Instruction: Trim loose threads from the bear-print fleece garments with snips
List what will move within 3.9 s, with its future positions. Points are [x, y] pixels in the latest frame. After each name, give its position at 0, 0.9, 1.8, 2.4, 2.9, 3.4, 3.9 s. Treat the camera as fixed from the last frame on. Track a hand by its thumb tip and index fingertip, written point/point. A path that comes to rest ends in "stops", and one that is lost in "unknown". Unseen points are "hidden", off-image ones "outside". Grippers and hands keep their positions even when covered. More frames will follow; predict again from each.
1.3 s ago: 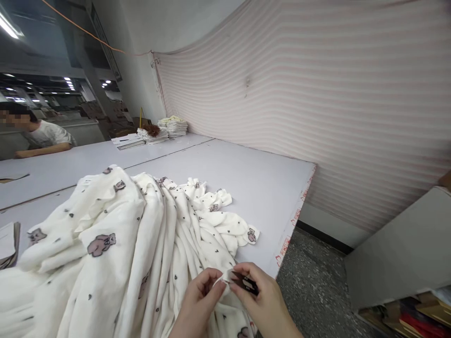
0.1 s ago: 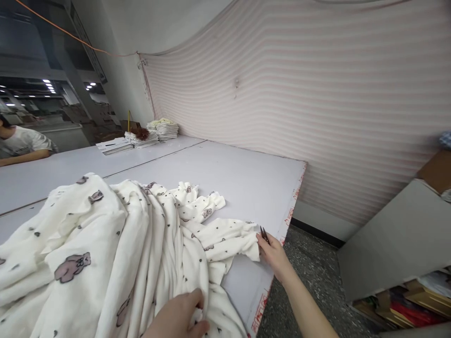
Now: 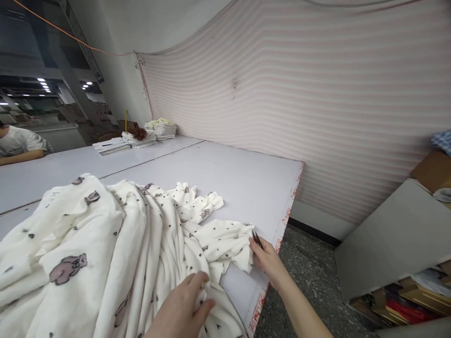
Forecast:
black thread snips: [258, 241] [237, 288] [246, 297] [231, 290] [225, 287] [251, 243] [253, 266]
white bear-print fleece garment: [224, 242] [206, 274] [209, 289] [200, 287] [201, 291] [177, 292] hidden
white bear-print fleece garment: hidden [225, 240] [225, 240] [225, 240] [225, 240] [220, 242] [227, 269]
left hand: [208, 300]/[212, 282] [189, 297]/[196, 300] [202, 292]/[200, 306] [207, 279]/[207, 281] [211, 282]/[209, 289] [163, 255]/[161, 253] [220, 279]/[224, 275]
right hand: [250, 238]/[246, 242] [229, 284]/[223, 276] [233, 302]/[227, 284] [221, 290]/[216, 277] [221, 290]/[213, 278] [253, 244]/[248, 242] [242, 254]/[238, 267]

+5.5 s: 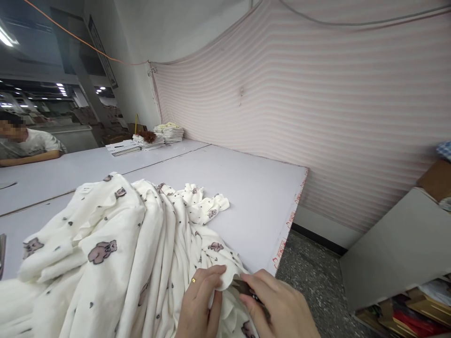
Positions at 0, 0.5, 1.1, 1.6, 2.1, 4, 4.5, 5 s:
black thread snips: [247, 290] [246, 289] [247, 277] [233, 276] [237, 277] [276, 231] [263, 248] [265, 261]
white bear-print fleece garment: hidden hidden hidden hidden hidden [239, 241] [236, 246] [238, 254]
left hand: [215, 288]/[224, 290] [216, 288]/[225, 295] [219, 280]/[222, 279] [218, 272]/[220, 271] [222, 276]/[224, 282] unknown
right hand: [246, 291]/[238, 279] [244, 290]/[237, 282] [241, 280]/[235, 269] [224, 276]/[221, 274] [226, 273]/[226, 275] [262, 227]/[259, 232] [270, 255]/[258, 241] [260, 262]/[256, 259]

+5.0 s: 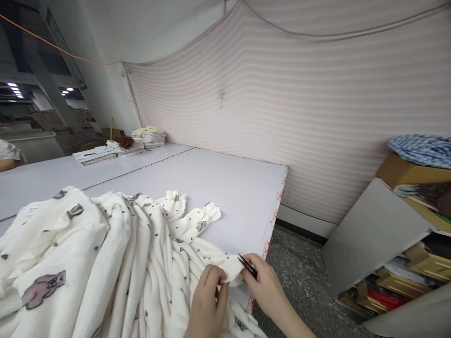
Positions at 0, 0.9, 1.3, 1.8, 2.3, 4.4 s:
black thread snips: [248, 267] [242, 292] [244, 287] [232, 281] [233, 273] [258, 305]
white bear-print fleece garment: [220, 263] [219, 268] [220, 268] [210, 264] [212, 266] hidden
left hand: [224, 279]/[228, 284] [217, 290]/[223, 293] [215, 291]/[222, 297] [216, 274]/[213, 270] [217, 274]/[217, 272] outside/[231, 334]
right hand: [242, 268]/[239, 265] [239, 293]/[232, 287] [241, 289]/[234, 282] [221, 277]/[218, 271] [224, 273]/[225, 276] [250, 304]/[247, 294]

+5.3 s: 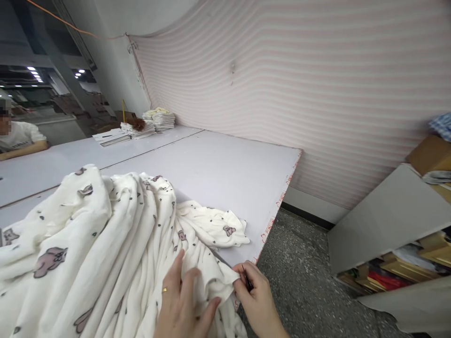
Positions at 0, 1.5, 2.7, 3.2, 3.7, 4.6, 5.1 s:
black thread snips: [247, 280] [237, 280] [244, 238] [248, 242] [234, 257] [220, 265] [224, 262]
white bear-print fleece garment: [215, 277] [212, 291] [224, 303] hidden hidden hidden hidden
white bear-print fleece garment: [217, 225] [217, 225] [214, 225] [221, 235] [209, 251] [204, 254] [203, 254]
left hand: [208, 289]/[204, 271] [216, 273]/[220, 272] [215, 272]/[220, 265] [217, 258]/[220, 264] [198, 263]/[204, 264] [198, 263]/[193, 270] [197, 262]/[190, 271]
right hand: [238, 279]/[232, 279] [227, 278]/[223, 272] [238, 235]/[238, 229] [238, 241]/[238, 236] [225, 253]/[224, 250] [220, 269]/[214, 259] [219, 262]/[213, 257]

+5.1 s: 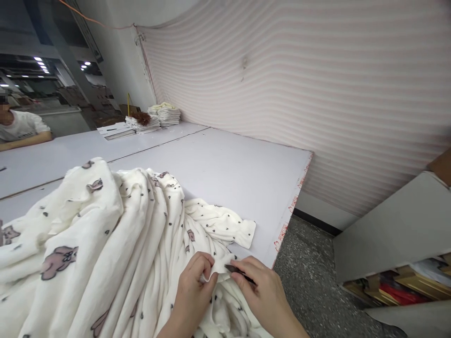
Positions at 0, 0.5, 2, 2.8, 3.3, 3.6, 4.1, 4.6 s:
black thread snips: [240, 273] [233, 270] [239, 277] [236, 266] [231, 262] [235, 263] [244, 244] [251, 229]
white bear-print fleece garment: [217, 263] [215, 263] [217, 262] [216, 259] [216, 266] [215, 270] [219, 272] [236, 293]
white bear-print fleece garment: [225, 223] [225, 223] [225, 223] [225, 223] [225, 223] [225, 223] [225, 223] [227, 235]
left hand: [210, 271]/[203, 281] [214, 268]/[210, 278] [209, 271]/[214, 275] [215, 264]/[216, 269] [219, 260]/[220, 253] [216, 255]/[216, 258] [218, 258]/[220, 263] [226, 263]/[224, 254]
right hand: [235, 273]/[227, 266] [233, 271]/[227, 261] [231, 274]/[224, 268] [232, 265]/[229, 258] [225, 256]/[221, 259] [225, 261]/[224, 259] [228, 255]/[225, 259] [245, 226]/[245, 238]

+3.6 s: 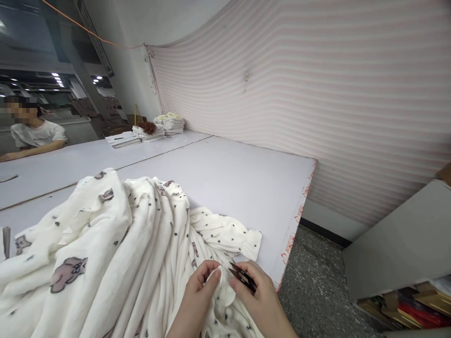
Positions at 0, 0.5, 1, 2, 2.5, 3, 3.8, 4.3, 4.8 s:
black thread snips: [242, 277] [251, 257] [258, 240] [242, 274] [241, 269] [235, 267] [237, 273] [236, 252] [267, 252]
white bear-print fleece garment: [221, 284] [225, 287] [244, 311] hidden hidden hidden hidden hidden hidden
white bear-print fleece garment: [229, 234] [229, 234] [234, 247] [224, 260] [222, 263] [222, 273] [220, 277] [224, 297] hidden
white bear-print fleece garment: hidden hidden hidden [220, 228] [220, 228] [220, 228] [220, 228] [216, 229] [237, 255]
left hand: [222, 268]/[222, 271] [225, 271]/[227, 277] [233, 277]/[230, 267] [220, 276]/[220, 276] [222, 272]/[221, 275] [216, 264]/[216, 268] [222, 268]/[223, 272] [205, 262]/[207, 274] [242, 286]/[231, 264]
right hand: [231, 275]/[231, 272] [234, 268]/[231, 272] [251, 237]/[251, 250] [237, 275]/[230, 273] [234, 271]/[231, 262] [224, 266]/[221, 268] [226, 275]/[220, 273] [242, 254]/[235, 243] [257, 247]/[257, 257]

